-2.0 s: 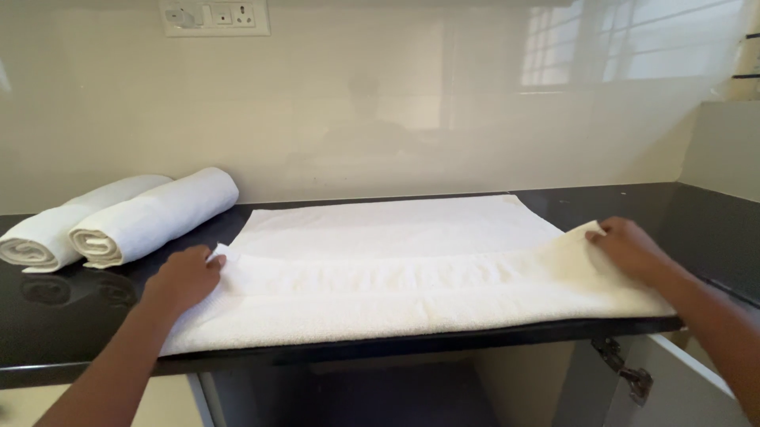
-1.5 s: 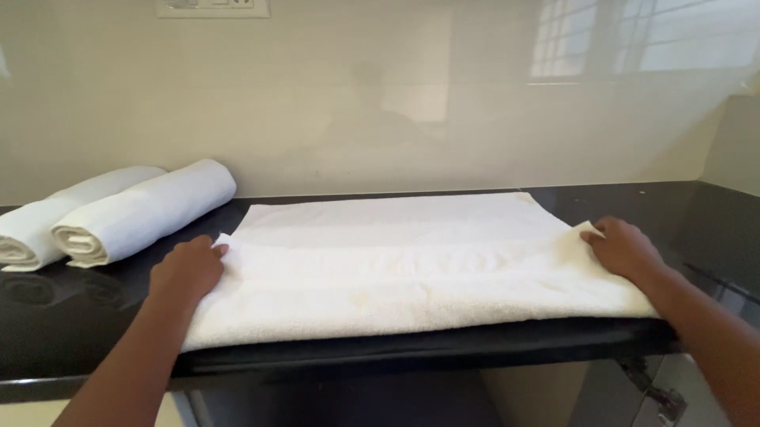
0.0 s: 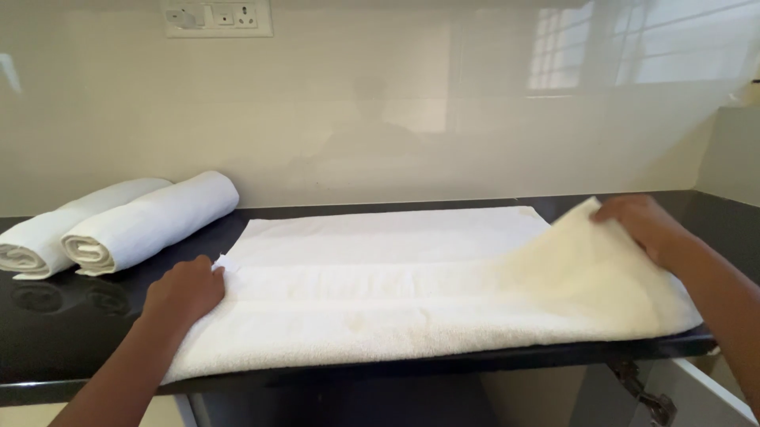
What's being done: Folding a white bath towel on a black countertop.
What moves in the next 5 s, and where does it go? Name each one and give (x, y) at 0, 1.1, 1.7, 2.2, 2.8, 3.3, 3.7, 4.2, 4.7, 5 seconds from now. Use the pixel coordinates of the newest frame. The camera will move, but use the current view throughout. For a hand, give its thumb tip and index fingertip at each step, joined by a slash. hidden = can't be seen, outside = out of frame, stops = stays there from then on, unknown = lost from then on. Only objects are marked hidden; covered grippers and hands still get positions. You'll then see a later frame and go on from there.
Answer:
left hand: (220, 269)/(207, 276) (225, 254)/(213, 260) (223, 257)/(210, 265) (223, 260)/(213, 264) (221, 252)/(211, 254) (228, 249)/(220, 249) (231, 250)/(220, 254) stops
right hand: (592, 220)/(592, 225) (577, 244)/(592, 240) (581, 245)/(594, 242) (575, 250)/(591, 253) (567, 239)/(578, 243) (572, 238)/(582, 241) (575, 237)/(587, 239) (579, 240)/(592, 243) (566, 213)/(578, 214) (564, 238)/(573, 230)

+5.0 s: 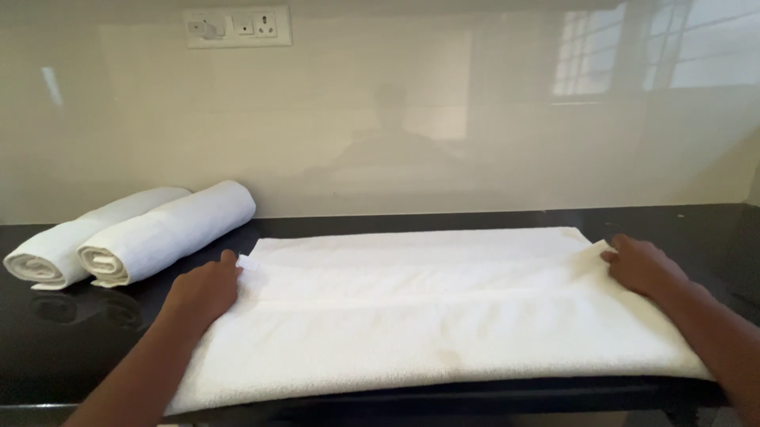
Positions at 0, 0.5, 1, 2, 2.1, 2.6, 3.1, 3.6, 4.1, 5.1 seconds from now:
left hand: (237, 266)/(225, 269) (244, 261)/(235, 258) (243, 261)/(236, 261) (244, 264)/(236, 264) (245, 264)/(236, 265) (243, 267)/(235, 267) (236, 242)/(233, 241) (250, 258)/(240, 259) stops
right hand: (604, 256)/(613, 247) (604, 255)/(615, 249) (604, 255)/(614, 249) (609, 260)/(621, 260) (607, 261)/(621, 261) (604, 236)/(616, 240) (604, 254)/(614, 250) (606, 256)/(616, 250) (609, 257)/(619, 252) (604, 249)/(613, 238)

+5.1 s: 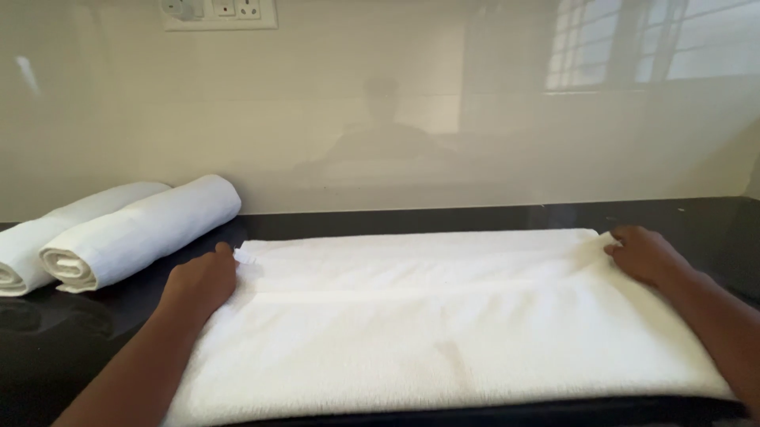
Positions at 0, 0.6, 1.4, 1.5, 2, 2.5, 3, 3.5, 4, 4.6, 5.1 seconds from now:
left hand: (232, 262)/(222, 265) (233, 255)/(221, 254) (237, 259)/(225, 262) (237, 258)/(225, 262) (234, 261)/(224, 265) (223, 243)/(220, 237) (243, 253)/(233, 254) (242, 256)/(232, 258) (241, 258)/(232, 259) (233, 257)/(227, 254) (243, 251)/(240, 247)
right hand: (608, 247)/(617, 236) (609, 252)/(616, 238) (614, 251)/(623, 244) (612, 251)/(621, 243) (598, 230)/(612, 225) (598, 249)/(606, 243) (601, 245)/(611, 242) (601, 244)/(612, 243) (594, 249)/(612, 244) (586, 244)/(599, 239) (592, 242)/(608, 238)

